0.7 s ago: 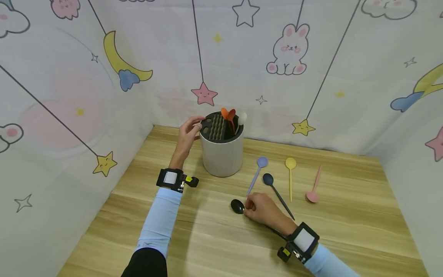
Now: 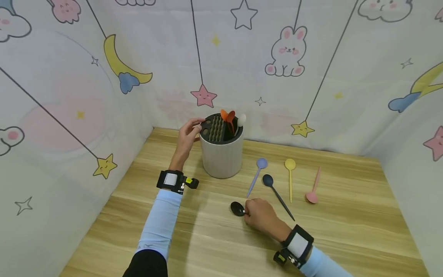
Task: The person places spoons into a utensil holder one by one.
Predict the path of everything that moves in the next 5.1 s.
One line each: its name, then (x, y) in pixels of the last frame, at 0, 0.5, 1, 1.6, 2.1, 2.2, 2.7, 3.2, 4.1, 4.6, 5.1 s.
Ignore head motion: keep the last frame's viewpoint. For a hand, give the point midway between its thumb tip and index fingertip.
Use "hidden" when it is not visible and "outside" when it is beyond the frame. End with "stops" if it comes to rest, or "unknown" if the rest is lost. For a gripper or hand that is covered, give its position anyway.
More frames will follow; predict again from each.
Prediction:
glossy black spoon: (244, 213) (241, 213) (255, 194) (256, 155) (253, 125) (250, 119) (244, 106) (241, 114) (238, 118) (236, 118) (233, 117)
right hand: (245, 214) (244, 213) (245, 185) (246, 148) (245, 117) (243, 111) (240, 97) (238, 104) (237, 113) (236, 116) (256, 120)

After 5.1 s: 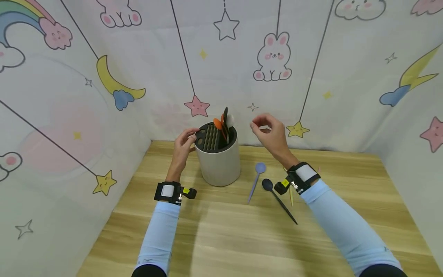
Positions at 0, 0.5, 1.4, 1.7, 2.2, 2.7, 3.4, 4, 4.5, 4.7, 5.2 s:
pink spoon: (319, 170) (319, 170) (319, 170) (305, 190) (306, 191) (305, 192) (308, 186) (306, 167) (303, 153) (303, 148) (292, 133)
right hand: (248, 125) (273, 147) (301, 181) (305, 189) (306, 193) (308, 190) (310, 184) (306, 169) (302, 155) (301, 148) (289, 133)

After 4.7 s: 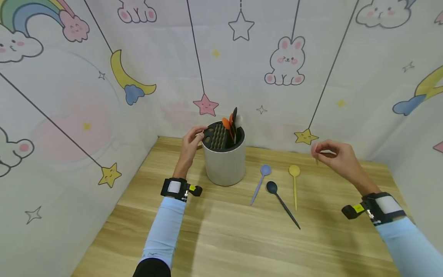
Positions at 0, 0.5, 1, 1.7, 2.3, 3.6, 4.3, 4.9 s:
pink spoon: (316, 153) (304, 137) (286, 127) (249, 115) (241, 119) (238, 128) (236, 131) (236, 131)
right hand: (309, 153) (298, 137) (280, 125) (245, 112) (236, 115) (235, 127) (242, 129) (272, 148)

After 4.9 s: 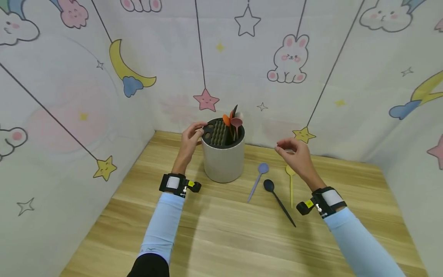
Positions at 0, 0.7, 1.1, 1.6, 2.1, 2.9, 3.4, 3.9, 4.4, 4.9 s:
yellow spoon: (291, 185) (291, 185) (289, 186) (289, 187) (292, 189) (300, 190) (305, 184) (312, 168) (318, 155) (332, 140)
right hand: (272, 146) (286, 164) (288, 172) (289, 178) (288, 178) (291, 176) (294, 166) (293, 152) (291, 139) (287, 128)

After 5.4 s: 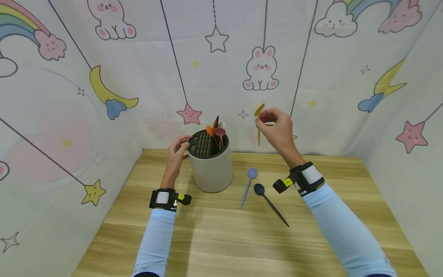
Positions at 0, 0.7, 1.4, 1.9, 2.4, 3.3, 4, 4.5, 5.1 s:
yellow spoon: (258, 125) (231, 116) (222, 126) (221, 129) (221, 132) (220, 138) (217, 140) stops
right hand: (254, 119) (227, 110) (219, 121) (218, 128) (218, 133) (221, 136) (250, 168) (261, 188) (265, 195)

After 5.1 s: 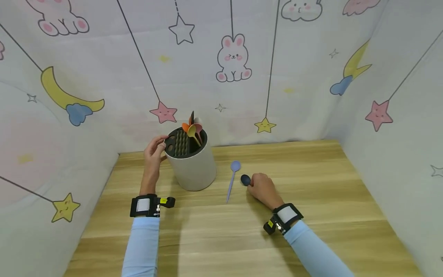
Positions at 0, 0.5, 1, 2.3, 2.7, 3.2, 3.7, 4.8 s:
dark blue spoon: (251, 186) (252, 181) (252, 161) (242, 133) (238, 129) (223, 123) (210, 117) (198, 129)
right hand: (248, 186) (250, 183) (247, 163) (235, 128) (230, 124) (217, 119) (206, 114) (196, 130)

